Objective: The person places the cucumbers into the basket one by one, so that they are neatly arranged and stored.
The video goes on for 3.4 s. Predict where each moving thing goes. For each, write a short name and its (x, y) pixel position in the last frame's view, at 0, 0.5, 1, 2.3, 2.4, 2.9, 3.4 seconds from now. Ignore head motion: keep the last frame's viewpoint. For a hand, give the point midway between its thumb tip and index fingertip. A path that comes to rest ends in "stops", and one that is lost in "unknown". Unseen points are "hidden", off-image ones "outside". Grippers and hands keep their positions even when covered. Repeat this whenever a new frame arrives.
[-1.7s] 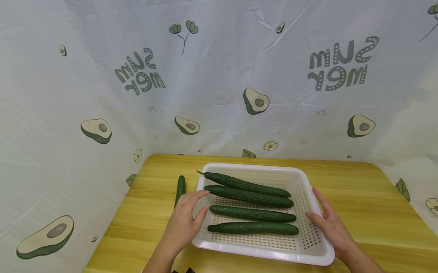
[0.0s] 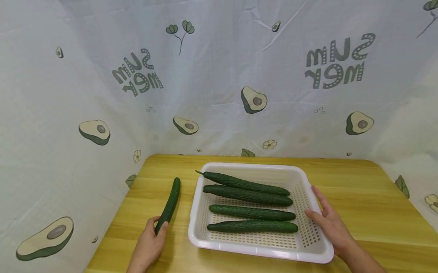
green cucumber: (168, 209) (169, 206) (174, 196) (252, 222) (258, 228) (257, 237) (257, 237)
left hand: (170, 221) (169, 217) (171, 212) (233, 231) (239, 233) (246, 233) (247, 233)

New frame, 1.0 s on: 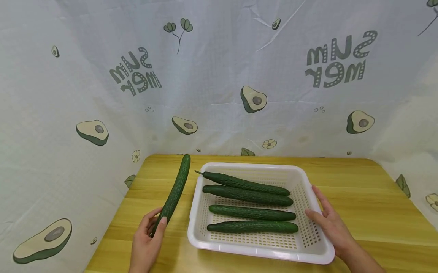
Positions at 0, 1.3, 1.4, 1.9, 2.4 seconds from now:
green cucumber: (173, 197) (252, 223) (258, 229) (257, 239) (257, 238)
left hand: (171, 213) (233, 232) (239, 234) (246, 234) (247, 234)

